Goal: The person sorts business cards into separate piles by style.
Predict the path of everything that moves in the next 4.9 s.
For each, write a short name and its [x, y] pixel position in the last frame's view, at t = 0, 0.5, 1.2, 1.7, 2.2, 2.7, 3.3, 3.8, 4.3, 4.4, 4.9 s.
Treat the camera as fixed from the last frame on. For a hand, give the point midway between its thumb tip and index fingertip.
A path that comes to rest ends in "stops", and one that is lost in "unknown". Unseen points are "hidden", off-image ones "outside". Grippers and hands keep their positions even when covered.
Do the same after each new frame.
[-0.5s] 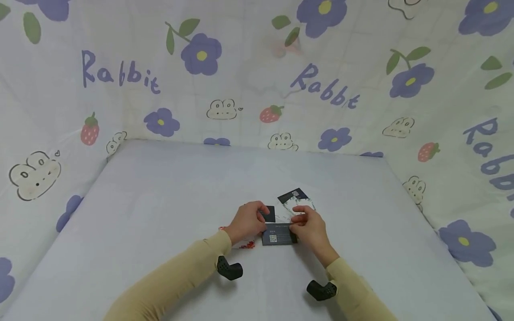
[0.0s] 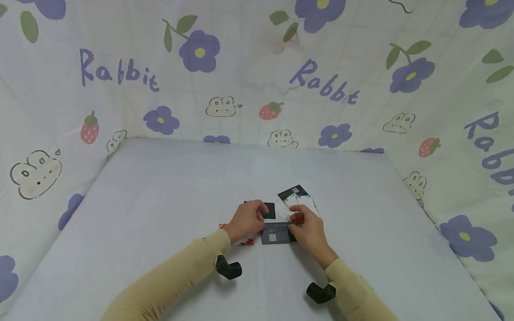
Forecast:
left hand: [269, 214] [269, 214] [270, 214] [270, 214] [265, 206] [243, 199] [231, 194] [227, 191] [226, 191] [226, 192] [241, 189]
right hand: [291, 212] [289, 213] [287, 216] [287, 216] [292, 211] [299, 206] [298, 203] [303, 204] [303, 205] [302, 206] [285, 196]

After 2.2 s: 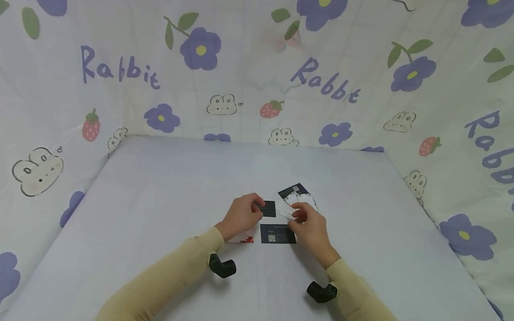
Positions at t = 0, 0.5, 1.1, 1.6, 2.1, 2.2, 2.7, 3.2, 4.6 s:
left hand: [265, 204] [244, 197] [231, 192] [228, 189] [227, 189] [227, 190] [242, 187] [252, 188] [257, 196]
right hand: [292, 209] [299, 204] [299, 201] [303, 203] [304, 204] [303, 204] [286, 194] [279, 193] [288, 198]

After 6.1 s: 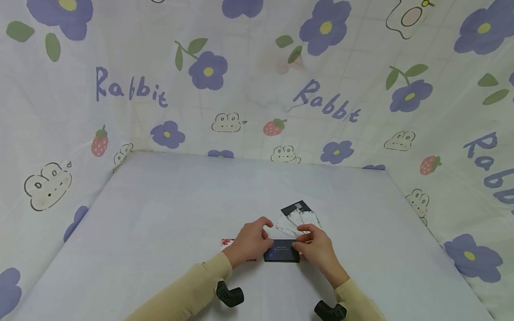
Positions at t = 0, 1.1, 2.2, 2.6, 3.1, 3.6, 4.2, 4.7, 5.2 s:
left hand: [275, 226] [240, 202] [228, 198] [244, 199] [275, 200] [283, 198] [282, 199] stops
right hand: [296, 230] [313, 220] [320, 221] [320, 210] [306, 188] [303, 190] [301, 191] [301, 193] [305, 192]

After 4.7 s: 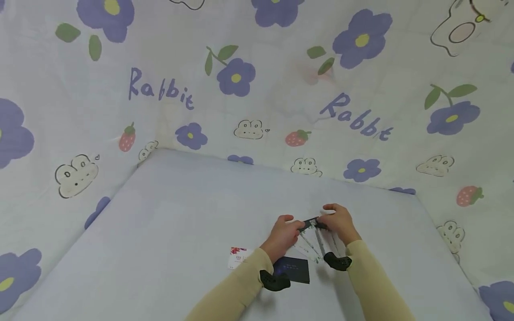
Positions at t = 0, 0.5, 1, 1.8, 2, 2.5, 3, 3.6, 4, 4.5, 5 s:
dark business card with QR code: [312, 223] [315, 223] [319, 218] [299, 252] [297, 253] [298, 266] [297, 268] [295, 268] stops
left hand: [299, 214] [298, 216] [292, 206] [280, 227] [281, 229] [282, 237] [281, 229] [281, 230] [282, 231] [282, 230] [280, 226]
right hand: [319, 208] [324, 207] [331, 206] [314, 234] [313, 234] [312, 244] [311, 246] [311, 246] [311, 247] [314, 243] [315, 234]

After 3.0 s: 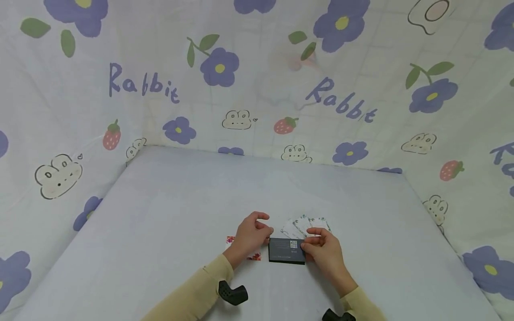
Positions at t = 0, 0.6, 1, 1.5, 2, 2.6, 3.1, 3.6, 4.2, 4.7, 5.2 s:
left hand: [273, 217] [273, 218] [275, 219] [275, 218] [272, 214] [251, 203] [244, 204] [246, 205] [290, 215] [311, 221] [310, 215]
right hand: [303, 231] [303, 231] [303, 232] [306, 228] [307, 220] [340, 227] [346, 230] [343, 228] [337, 204] [324, 195] [324, 203]

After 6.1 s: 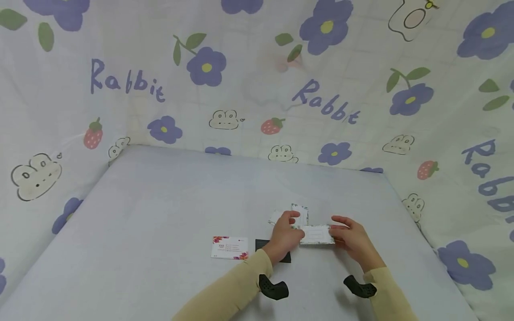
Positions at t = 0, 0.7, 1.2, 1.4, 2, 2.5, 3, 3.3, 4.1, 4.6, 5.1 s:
white card with green leafy border: [316, 235] [317, 251] [316, 252] stops
left hand: [301, 218] [300, 228] [299, 229] [300, 225] [303, 226] [305, 227] [294, 216] [269, 205] [250, 204] [271, 210] [294, 208]
right hand: [327, 218] [329, 234] [328, 234] [328, 234] [328, 234] [329, 231] [334, 226] [339, 225] [337, 226] [328, 209] [302, 189]

